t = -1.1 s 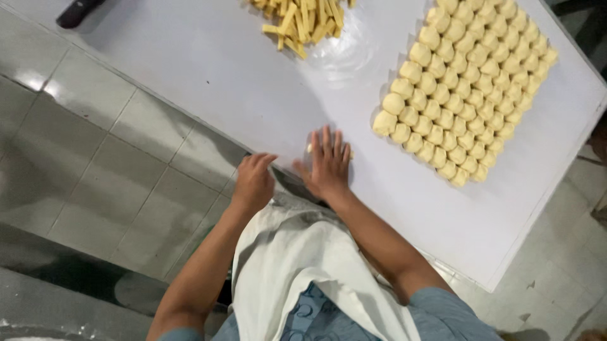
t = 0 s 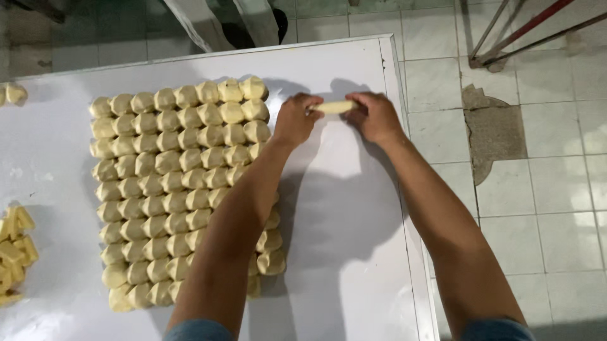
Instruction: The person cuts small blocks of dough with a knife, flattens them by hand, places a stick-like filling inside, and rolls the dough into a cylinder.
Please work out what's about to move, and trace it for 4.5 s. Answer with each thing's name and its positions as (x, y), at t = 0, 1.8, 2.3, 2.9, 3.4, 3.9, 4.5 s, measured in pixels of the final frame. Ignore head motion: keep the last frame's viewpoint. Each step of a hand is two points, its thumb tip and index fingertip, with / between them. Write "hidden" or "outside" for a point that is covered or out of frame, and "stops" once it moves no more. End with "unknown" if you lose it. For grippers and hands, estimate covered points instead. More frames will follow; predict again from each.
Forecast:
pale dough roll: (333, 107) (350, 40) (355, 39) (349, 42) (419, 24) stops
pale dough piece: (271, 262) (271, 262) (271, 262) (271, 262) (271, 262) (279, 273) (175, 319)
right hand: (344, 117)/(347, 99) (359, 51)/(361, 29) (369, 45)/(367, 28) (324, 72)/(334, 42) (310, 200)/(312, 188) (309, 246)/(318, 235) (184, 278)/(184, 248)

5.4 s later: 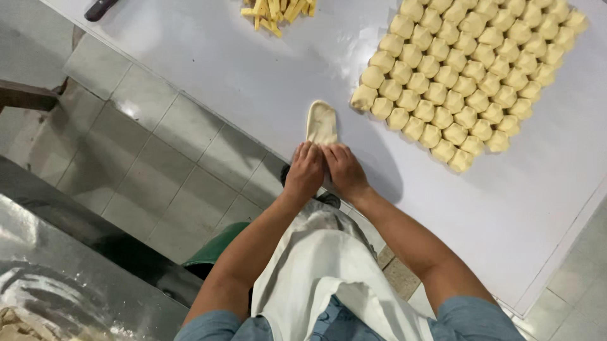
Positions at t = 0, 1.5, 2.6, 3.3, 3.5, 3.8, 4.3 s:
pale dough piece: (322, 126) (320, 153) (314, 154) (312, 155) (311, 159) (308, 160) (291, 117)
left hand: (320, 162)/(321, 146) (312, 134)/(309, 131) (319, 149)/(317, 136) (318, 161)/(316, 145) (317, 164)/(314, 150) (314, 170)/(308, 140) (270, 192)/(246, 170)
right hand: (328, 158)/(324, 145) (332, 135)/(334, 122) (328, 150)/(330, 136) (330, 163)/(330, 146) (330, 163)/(328, 148) (330, 161)/(325, 143) (286, 107)/(306, 72)

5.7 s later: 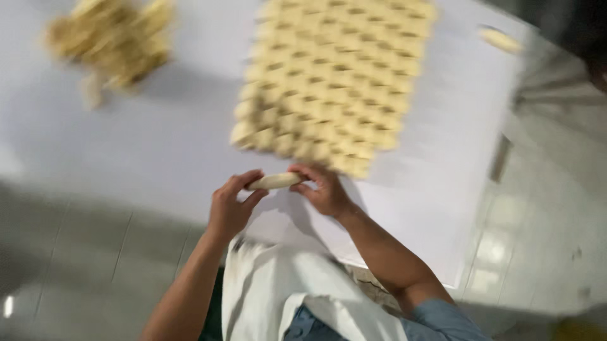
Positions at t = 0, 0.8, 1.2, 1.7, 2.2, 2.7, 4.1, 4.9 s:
pale dough piece: (275, 181) (469, 57) (468, 58) (462, 38) stops
pale dough piece: (386, 140) (386, 140) (386, 140) (386, 140) (384, 141) (227, 176) (223, 167) (221, 185)
yellow cheese stick: (93, 90) (93, 90) (93, 90) (93, 90) (93, 90) (93, 90) (93, 90) (182, 169)
left hand: (268, 193)/(261, 174) (424, 72)/(427, 62) (424, 72)/(429, 53) (351, 181)/(348, 172) (263, 222)/(262, 212) (244, 201)/(239, 177) (232, 191)/(226, 184) (220, 172)/(218, 169)
right hand: (294, 189)/(293, 169) (443, 79)/(451, 69) (441, 78)/(452, 66) (426, 131)/(430, 126) (375, 144)/(379, 138) (230, 157)/(248, 140) (254, 198)/(244, 186) (233, 164)/(231, 151)

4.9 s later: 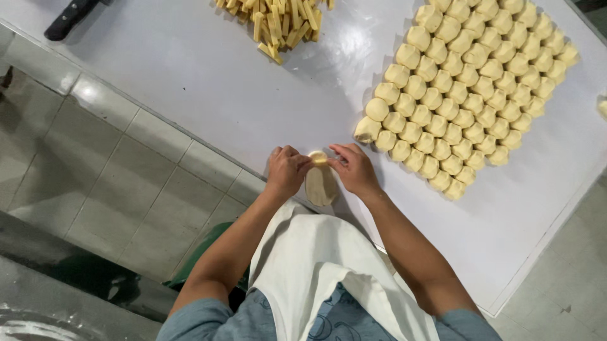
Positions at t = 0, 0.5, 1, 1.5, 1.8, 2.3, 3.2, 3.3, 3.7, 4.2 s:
pale dough piece: (321, 179) (322, 173) (326, 157) (327, 159) (331, 168) (335, 176) (328, 169) (326, 159) (307, 177) (372, 183)
left hand: (311, 163)/(309, 158) (311, 164)/(301, 159) (319, 163)/(316, 143) (324, 171)/(321, 154) (326, 179)/(326, 162) (327, 190)/(326, 163) (273, 232)/(250, 214) (275, 229)/(254, 211) (287, 192)/(280, 172) (346, 183)/(347, 165)
right hand: (330, 160)/(332, 147) (325, 163)/(331, 158) (332, 159)/(333, 143) (334, 169)/(337, 154) (336, 181)/(340, 163) (345, 182)/(345, 165) (303, 192)/(317, 157) (295, 167)/(310, 134) (304, 189)/(310, 161) (372, 186)/(376, 166)

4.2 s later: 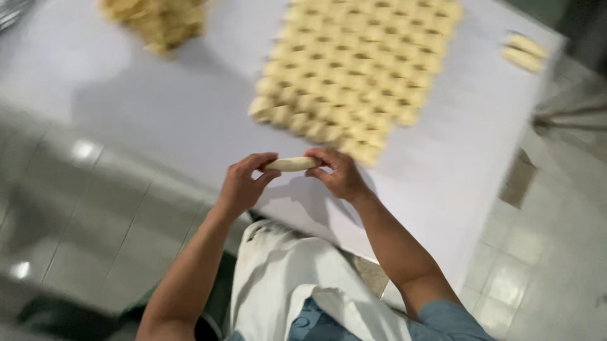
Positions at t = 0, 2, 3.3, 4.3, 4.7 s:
pale dough piece: (291, 164) (523, 41) stops
pale dough piece: (452, 11) (446, 8) (252, 152) (257, 149) (258, 162)
left hand: (280, 173)/(276, 156) (297, 252)/(294, 251) (295, 176)/(279, 154) (283, 187)/(273, 179) (207, 70)/(189, 71)
right hand: (310, 170)/(307, 150) (442, 12)/(436, 16) (235, 129)/(229, 96) (289, 185)/(281, 171) (286, 164)/(283, 154)

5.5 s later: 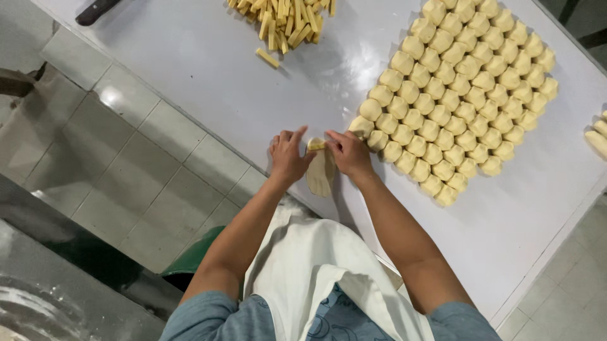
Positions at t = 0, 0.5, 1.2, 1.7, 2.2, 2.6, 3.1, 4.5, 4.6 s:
pale dough piece: (320, 168) (324, 160) (331, 166) (329, 165) (326, 175) (325, 184) (311, 160) (294, 158) (293, 169)
left hand: (316, 152)/(309, 137) (319, 150)/(307, 145) (325, 161)/(323, 147) (323, 168)/(320, 155) (320, 178)/(321, 162) (281, 205)/(261, 184) (267, 275)/(247, 264) (244, 257)/(237, 250) (240, 242)/(233, 233)
right hand: (328, 144)/(328, 135) (330, 149)/(339, 142) (337, 162)/(339, 147) (337, 167)/(338, 153) (337, 177)/(336, 162) (325, 198)/(334, 168) (320, 144)/(338, 110) (278, 157)/(295, 123) (285, 186)/(295, 150)

